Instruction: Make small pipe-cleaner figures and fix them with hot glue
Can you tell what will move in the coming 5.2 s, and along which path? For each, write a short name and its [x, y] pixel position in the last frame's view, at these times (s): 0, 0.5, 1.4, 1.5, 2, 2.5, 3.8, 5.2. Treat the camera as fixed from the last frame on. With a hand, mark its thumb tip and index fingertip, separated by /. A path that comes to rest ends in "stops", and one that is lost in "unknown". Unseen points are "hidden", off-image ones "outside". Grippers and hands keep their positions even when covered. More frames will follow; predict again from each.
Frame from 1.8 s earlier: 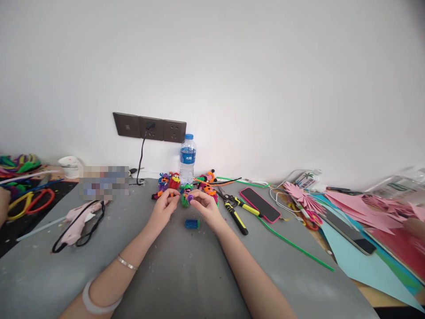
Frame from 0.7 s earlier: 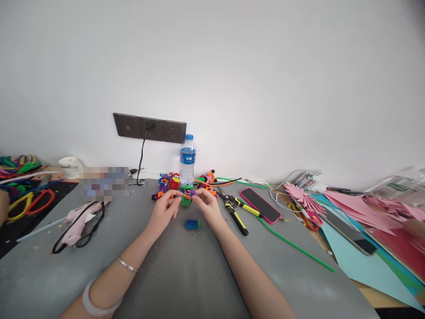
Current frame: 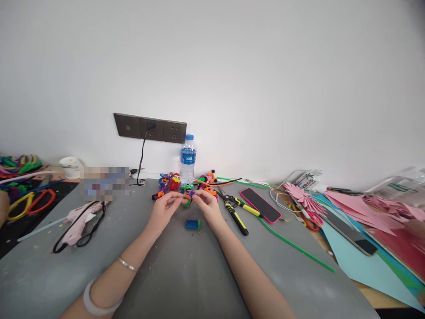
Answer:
small purple pipe-cleaner piece: [193, 193] [193, 193] [206, 186] [208, 185] [242, 182] [228, 183] [187, 199] [186, 200]
left hand: [183, 199]/[184, 198] [176, 193]/[176, 202] [177, 195]/[178, 198] [179, 195]/[180, 196] [144, 179]/[147, 189] [150, 183]/[159, 196] [183, 203]/[184, 196] [182, 203]/[184, 199]
right hand: [192, 195]/[192, 196] [193, 195]/[193, 195] [206, 188]/[204, 189] [209, 186]/[207, 188] [242, 182]/[240, 183] [229, 182]/[226, 184] [189, 202]/[186, 199] [188, 203]/[187, 199]

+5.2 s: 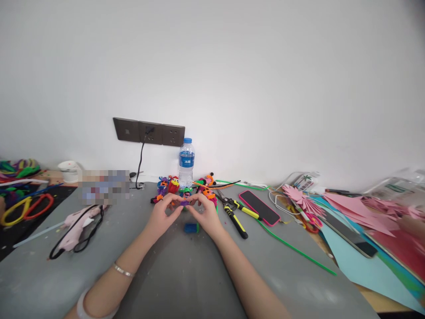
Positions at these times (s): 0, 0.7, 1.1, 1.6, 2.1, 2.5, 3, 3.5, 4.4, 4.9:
small purple pipe-cleaner piece: [185, 203] [184, 204] [184, 206] [184, 206] [184, 206] [184, 206] [184, 205] [186, 205] [197, 222] [198, 226]
left hand: [181, 205]/[183, 202] [180, 207]/[181, 205] [180, 209]/[181, 206] [180, 210]/[180, 207] [180, 209]/[181, 207] [180, 209]/[181, 206] [180, 209]/[181, 204] [181, 205]/[177, 187] [194, 221]/[192, 192] [194, 225]/[194, 198]
right hand: [187, 206]/[186, 201] [187, 206]/[187, 204] [188, 208]/[188, 206] [187, 209]/[187, 207] [187, 207]/[187, 206] [187, 208]/[188, 206] [187, 208]/[188, 206] [180, 216]/[184, 200] [178, 218]/[182, 212] [178, 218]/[174, 218]

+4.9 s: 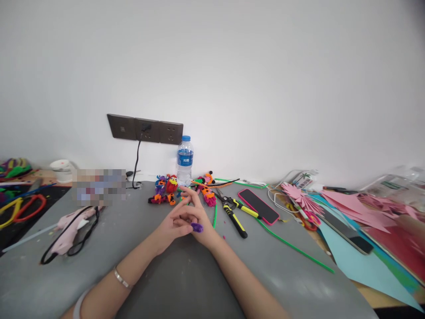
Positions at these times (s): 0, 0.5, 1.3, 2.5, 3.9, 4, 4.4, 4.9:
small purple pipe-cleaner piece: [197, 228] [194, 223] [194, 221] [192, 217] [191, 218] [191, 218] [184, 206] [182, 201]
left hand: [193, 227]/[193, 198] [193, 222]/[196, 203] [191, 220]/[197, 207] [189, 219]/[197, 204] [190, 217]/[195, 198] [190, 216]/[194, 197] [181, 204]/[183, 189] [180, 204]/[180, 199]
right hand: [176, 219]/[172, 219] [178, 212]/[177, 216] [184, 216]/[174, 216] [185, 224]/[180, 223] [179, 220]/[179, 192] [180, 220]/[180, 191] [177, 217]/[181, 189] [185, 204]/[185, 196]

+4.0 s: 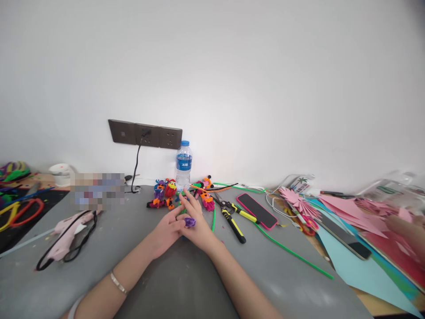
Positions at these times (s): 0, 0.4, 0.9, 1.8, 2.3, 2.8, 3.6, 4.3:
small purple pipe-cleaner piece: [189, 222] [183, 211] [181, 206] [182, 204] [182, 205] [182, 205] [183, 207] [182, 208]
left hand: [188, 221]/[193, 202] [180, 209]/[182, 193] [179, 208]/[178, 203] [180, 208]/[179, 204] [180, 208]/[180, 206] [179, 207]/[180, 206] [180, 210]/[179, 208] [180, 210]/[179, 209]
right hand: [179, 224]/[179, 195] [176, 222]/[180, 193] [184, 208]/[183, 200] [184, 208]/[185, 205] [183, 209]/[186, 207] stops

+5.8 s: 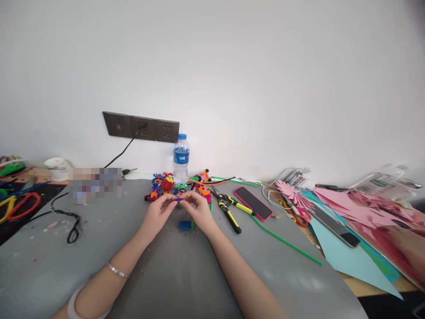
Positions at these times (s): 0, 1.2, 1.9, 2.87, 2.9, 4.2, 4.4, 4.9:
small purple pipe-cleaner piece: [179, 199] [181, 209] [184, 213] [177, 205] [177, 205] [181, 213] stops
short green pipe cleaner: [211, 208] [213, 215] [221, 188] [184, 208] [183, 208] [184, 197] [184, 200] [184, 202]
left hand: [176, 202]/[177, 201] [181, 211]/[181, 208] [182, 214]/[182, 214] [179, 202]/[178, 197] [180, 201]/[178, 197] [165, 197]/[165, 189] [165, 197]/[170, 196] [177, 207]/[178, 208]
right hand: [180, 201]/[180, 200] [213, 212]/[213, 212] [217, 192]/[219, 188] [185, 215]/[176, 201] [185, 216]/[175, 202] [192, 202]/[191, 203] stops

